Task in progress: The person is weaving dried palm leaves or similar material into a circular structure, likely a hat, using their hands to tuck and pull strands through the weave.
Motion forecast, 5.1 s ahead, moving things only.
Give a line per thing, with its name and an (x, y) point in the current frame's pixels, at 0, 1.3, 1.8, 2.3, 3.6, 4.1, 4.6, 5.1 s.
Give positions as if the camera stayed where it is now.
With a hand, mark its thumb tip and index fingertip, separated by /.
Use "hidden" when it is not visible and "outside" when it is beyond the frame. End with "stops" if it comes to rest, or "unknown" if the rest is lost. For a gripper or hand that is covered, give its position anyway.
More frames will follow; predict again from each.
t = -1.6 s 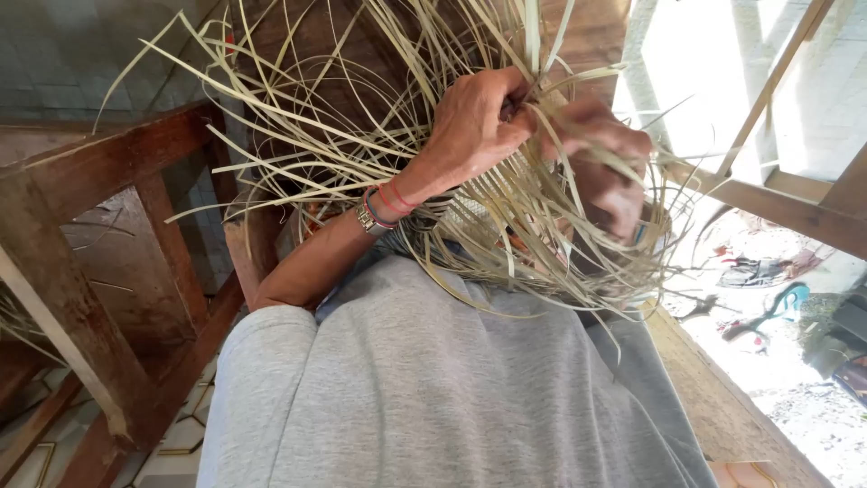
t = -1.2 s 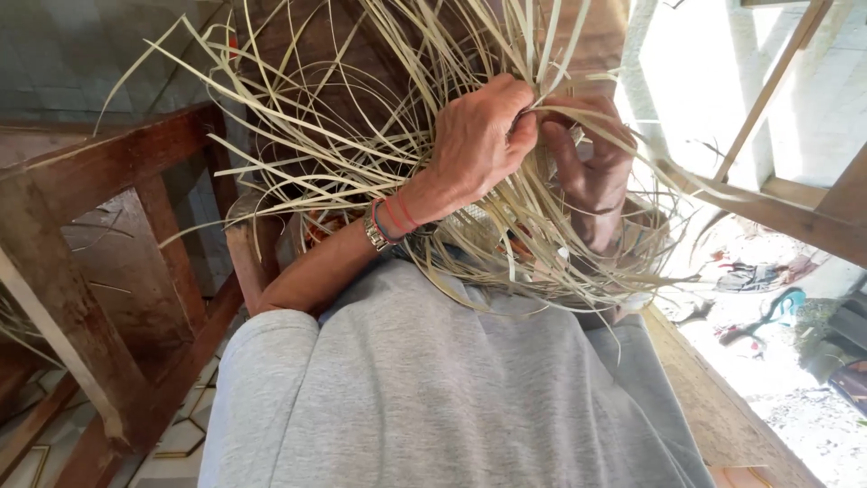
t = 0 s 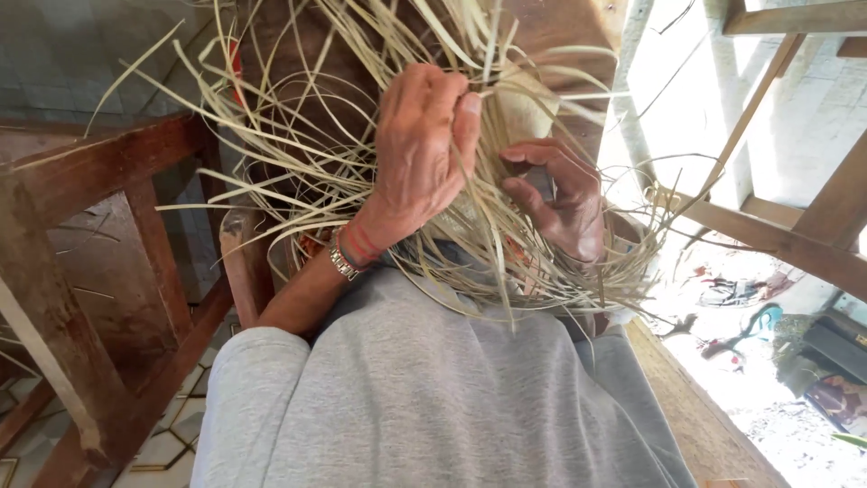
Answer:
partly woven palm-leaf basket with loose strands: (488, 169) (470, 186) (469, 196) (470, 199) (617, 80) (590, 62) outside (561, 42)
left hand: (466, 97)/(462, 99) (446, 106)/(455, 108) (326, 9)/(322, 18) (344, 87)/(351, 120) (586, 51)/(583, 74) unknown
right hand: (508, 181)/(508, 153) (483, 102)/(479, 113) (493, 125)/(492, 136) (504, 145)/(504, 139) (648, 171)/(623, 150) (641, 46)/(684, 18) (627, 54)/(681, 22) (580, 97)/(638, 62)

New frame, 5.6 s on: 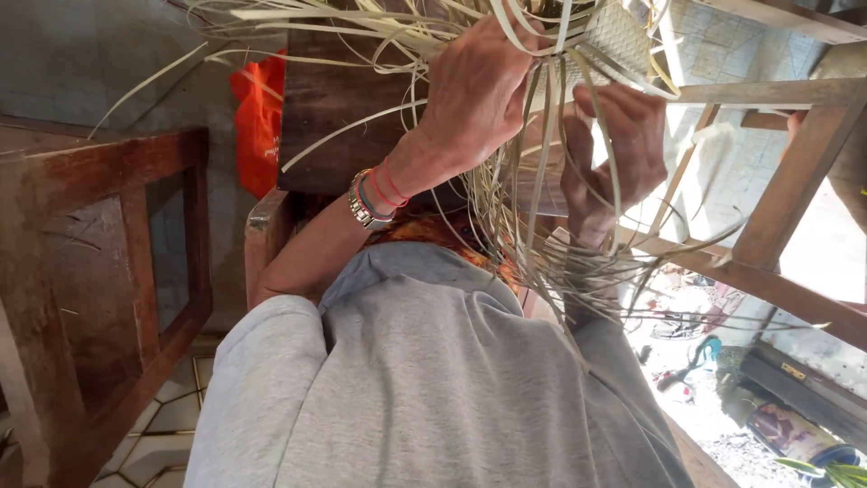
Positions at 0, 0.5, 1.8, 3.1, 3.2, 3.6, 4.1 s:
partly woven palm-leaf basket with loose strands: (583, 47) (569, 33) (585, 51) (610, 57) (612, 58) (608, 58) (618, 60)
left hand: (511, 70)/(539, 47) (510, 72)/(532, 50) (555, 99)/(562, 85) (578, 85)/(588, 84) (584, 95)/(592, 91) (580, 79)/(595, 66) (590, 76)/(589, 81)
right hand: (573, 112)/(579, 100) (532, 65)/(539, 71) (632, 112)/(627, 119) (608, 111)/(605, 125) (618, 102)/(619, 118) (626, 103)/(644, 89) (588, 105)/(600, 120)

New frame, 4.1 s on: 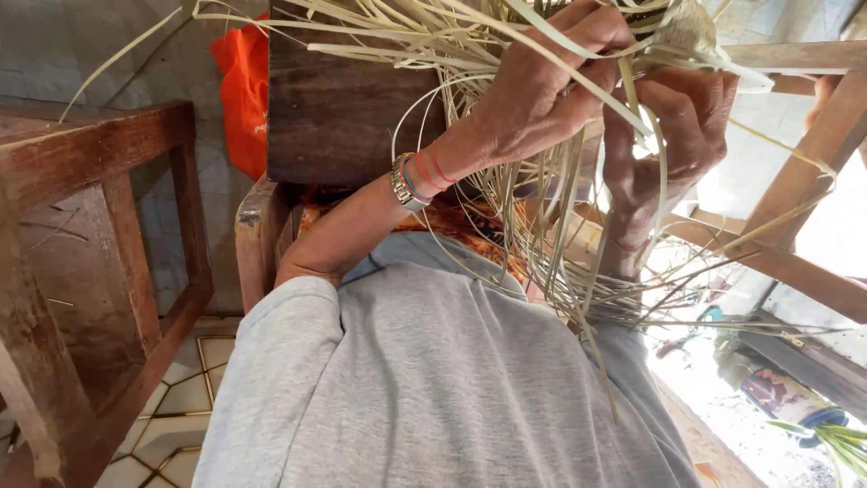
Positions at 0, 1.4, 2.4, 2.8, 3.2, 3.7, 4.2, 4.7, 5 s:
partly woven palm-leaf basket with loose strands: (650, 38) (670, 44) (657, 58) (627, 67) (615, 63) (616, 59) (633, 68) (637, 74) (640, 72)
left hand: (617, 58)/(616, 64) (636, 70)/(642, 64) (623, 77)/(624, 84) (611, 100)/(593, 101) (596, 117)/(584, 87) (591, 101)/(601, 85) (598, 83)/(583, 95) (615, 96)/(589, 115) (614, 93)/(589, 115)
right hand: (612, 89)/(624, 106) (657, 106)/(673, 90) (854, 221)/(733, 175) (622, 169)/(637, 93) (586, 180)/(611, 104) (602, 170)/(616, 100) (831, 223)/(826, 104) (618, 215)/(667, 139) (661, 218)/(727, 132)

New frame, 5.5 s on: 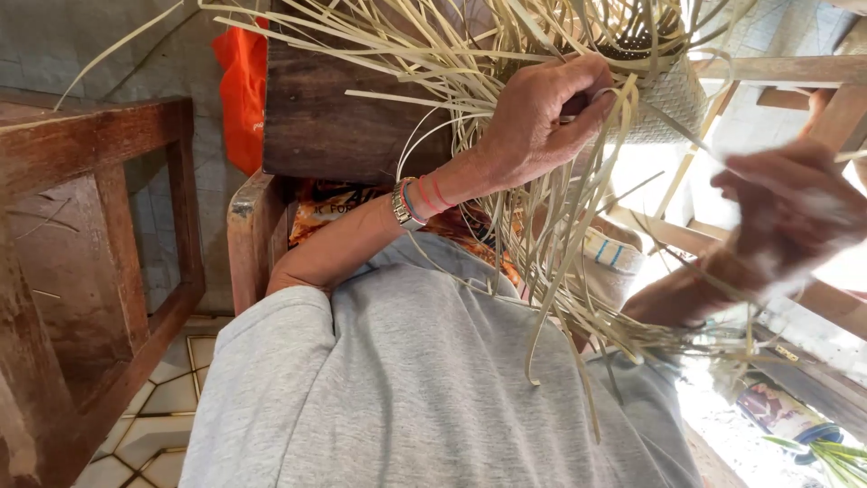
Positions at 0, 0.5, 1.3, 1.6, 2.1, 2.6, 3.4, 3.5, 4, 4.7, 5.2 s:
partly woven palm-leaf basket with loose strands: (639, 79) (635, 76) (641, 63) (644, 62) (642, 63) (649, 66) (649, 49) (648, 50) (658, 49) (646, 60) (634, 65)
left hand: (614, 99)/(596, 115) (631, 108)/(600, 119) (622, 99)/(613, 102) (608, 95)/(579, 101) (596, 92)/(614, 84) (593, 93)/(593, 91) (634, 81)/(635, 63) (643, 78)/(637, 70) (631, 85)/(640, 79) (600, 122)/(619, 55) (608, 110)/(615, 98)
right hand: (727, 205)/(735, 207) (670, 165)/(674, 181) (650, 99)/(655, 94) (621, 111)/(653, 83) (625, 112)/(638, 108) (648, 106)/(655, 107) (659, 52)/(663, 50) (661, 48)/(659, 52) (682, 62)/(654, 65) (670, 57)/(668, 66) (676, 49)/(677, 60)

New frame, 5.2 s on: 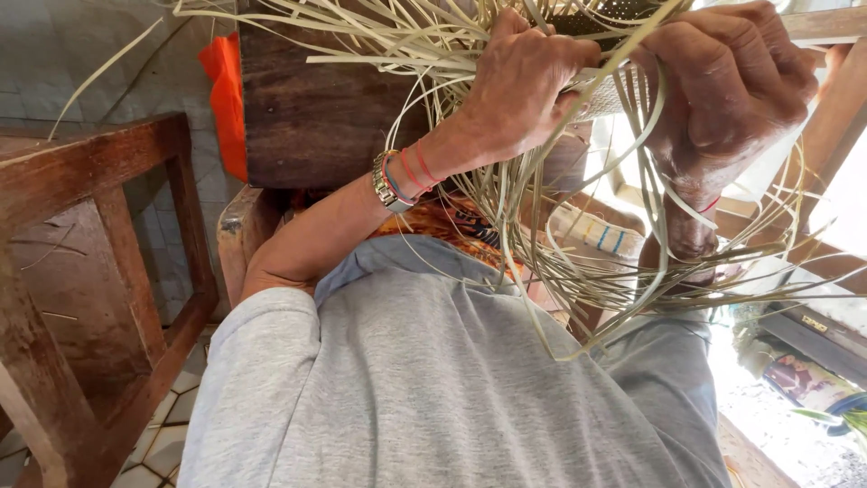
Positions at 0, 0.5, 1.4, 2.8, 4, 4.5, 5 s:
partly woven palm-leaf basket with loose strands: (610, 47) (628, 41) (645, 58) (643, 52) (661, 61) (665, 54) (662, 62)
left hand: (592, 94)/(598, 81) (619, 74)/(605, 62) (612, 52)/(606, 69) (638, 90)/(619, 65) (646, 75)/(635, 84) (653, 75)/(639, 80) (643, 101)/(644, 89)
right hand: (641, 34)/(647, 42) (665, 64)/(661, 57) (592, 128)/(607, 120) (657, 43)/(687, 36) (626, 126)/(631, 132) (666, 99)/(690, 98) (702, 47)/(697, 69)

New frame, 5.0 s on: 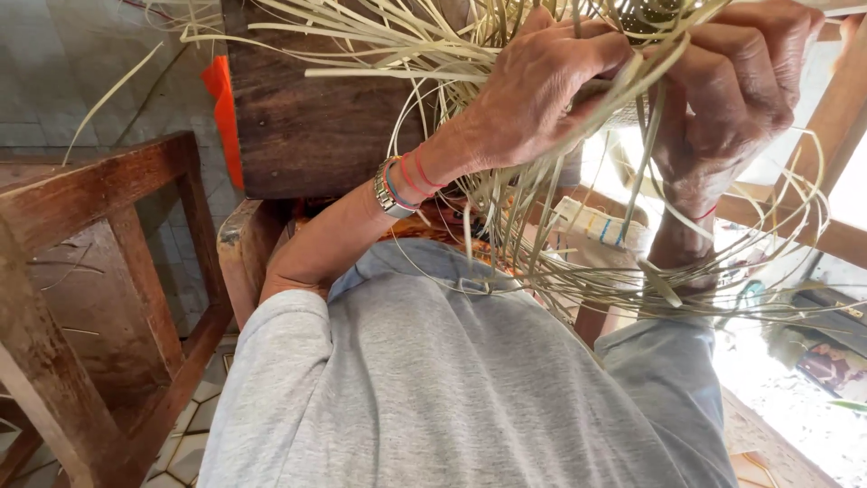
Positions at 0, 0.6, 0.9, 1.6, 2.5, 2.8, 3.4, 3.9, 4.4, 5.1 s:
partly woven palm-leaf basket with loose strands: (630, 52) (631, 57) (623, 53) (618, 50) (629, 56) (619, 75) (628, 76) (626, 80) (629, 79) (621, 56)
left hand: (619, 92)/(618, 80) (621, 77)/(633, 53) (594, 57)/(620, 55) (607, 68)/(599, 76) (614, 71)/(608, 63) (593, 93)/(605, 77) (618, 87)/(626, 91) (609, 76)/(604, 89) (618, 104)/(603, 79) (619, 54)/(625, 31)
right hand: (663, 34)/(663, 56) (658, 34)/(657, 31) (648, 51)/(627, 35) (651, 22)/(635, 38) (653, 107)/(642, 115) (729, 85)/(705, 87) (650, 105)/(637, 114) (596, 163)/(636, 122) (593, 227)/(589, 179) (663, 139)/(701, 89)

